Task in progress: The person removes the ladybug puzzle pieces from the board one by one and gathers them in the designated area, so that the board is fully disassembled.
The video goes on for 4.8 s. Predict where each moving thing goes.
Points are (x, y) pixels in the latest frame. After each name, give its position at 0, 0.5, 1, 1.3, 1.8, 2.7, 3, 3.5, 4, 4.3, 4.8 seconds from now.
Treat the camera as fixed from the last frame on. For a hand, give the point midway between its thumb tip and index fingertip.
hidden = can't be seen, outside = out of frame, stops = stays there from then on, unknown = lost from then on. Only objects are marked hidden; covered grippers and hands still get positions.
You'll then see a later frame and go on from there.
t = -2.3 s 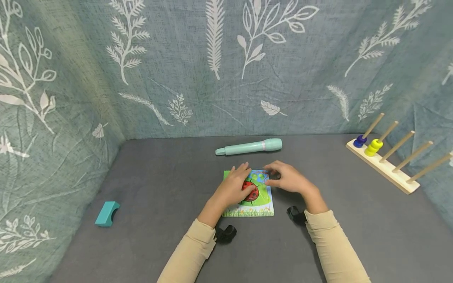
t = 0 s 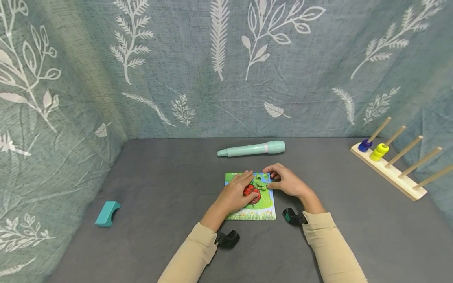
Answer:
blue and green corner puzzle piece: (264, 178) (306, 173) (344, 173) (351, 174) stops
left hand: (247, 183) (247, 183) (247, 183) (247, 183) (246, 183) (233, 182) stops
right hand: (255, 178) (296, 171) (332, 171) (339, 173) (341, 171) (264, 172) (246, 179) (242, 181) (242, 182) (241, 181) (242, 177)

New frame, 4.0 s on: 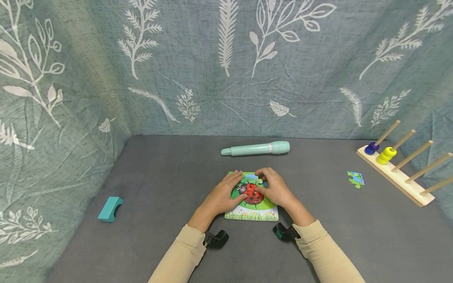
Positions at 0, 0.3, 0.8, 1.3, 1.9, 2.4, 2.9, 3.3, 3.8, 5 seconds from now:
blue, green and red edge puzzle piece: (252, 179) (252, 178) (252, 174) (273, 172) (320, 173) (327, 171) stops
right hand: (245, 180) (244, 179) (245, 175) (268, 171) (312, 173) (319, 171) (316, 170) (299, 170) (255, 176) (231, 177)

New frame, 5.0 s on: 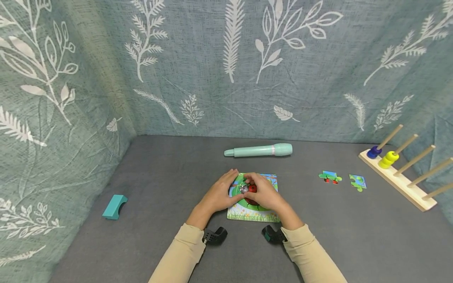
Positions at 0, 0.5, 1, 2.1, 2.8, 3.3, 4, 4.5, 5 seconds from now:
green corner puzzle piece: (239, 179) (239, 181) (240, 182) (295, 169) (305, 172) stops
left hand: (233, 182) (233, 182) (231, 182) (233, 180) (233, 182) (234, 183) (247, 196) stops
right hand: (234, 182) (235, 181) (234, 180) (288, 167) (298, 170) (288, 169) (259, 192) stops

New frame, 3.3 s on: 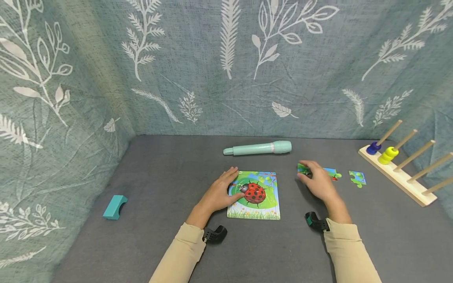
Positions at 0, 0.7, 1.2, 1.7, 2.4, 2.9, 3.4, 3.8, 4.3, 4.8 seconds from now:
red and light green puzzle piece: (268, 193) (268, 193) (267, 193) (267, 194) (272, 188) (310, 189) (357, 197) (361, 199) stops
left hand: (233, 181) (246, 194) stops
right hand: (288, 167) (258, 190) (258, 192) (258, 193) (266, 186) (302, 186) (347, 194) (351, 196) stops

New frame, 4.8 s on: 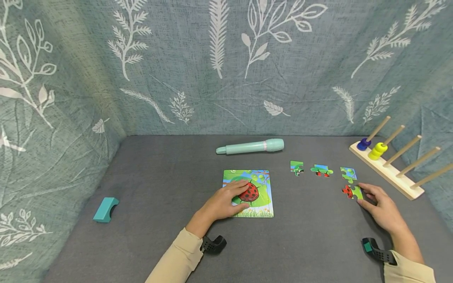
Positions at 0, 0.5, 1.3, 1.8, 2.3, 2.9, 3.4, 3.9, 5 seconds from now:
red black-spotted puzzle piece: (248, 193) (248, 193) (248, 193) (248, 192) (248, 192) (247, 189) (253, 185) (301, 182) (325, 188)
right hand: (344, 189) (342, 183) (261, 183) (240, 188) (240, 192) (240, 189) (248, 182) (294, 182) (317, 187)

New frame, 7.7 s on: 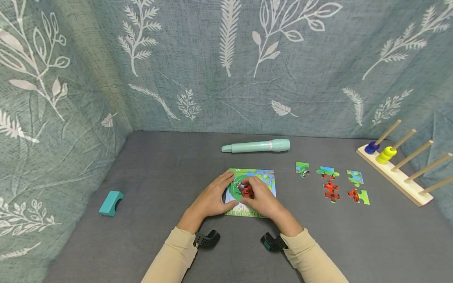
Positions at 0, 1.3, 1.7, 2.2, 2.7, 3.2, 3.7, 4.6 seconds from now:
green puzzle piece with ladybug head: (240, 189) (268, 184) (299, 185) (305, 186) stops
right hand: (231, 189) (258, 183) (288, 183) (296, 184) (288, 185) (261, 200) stops

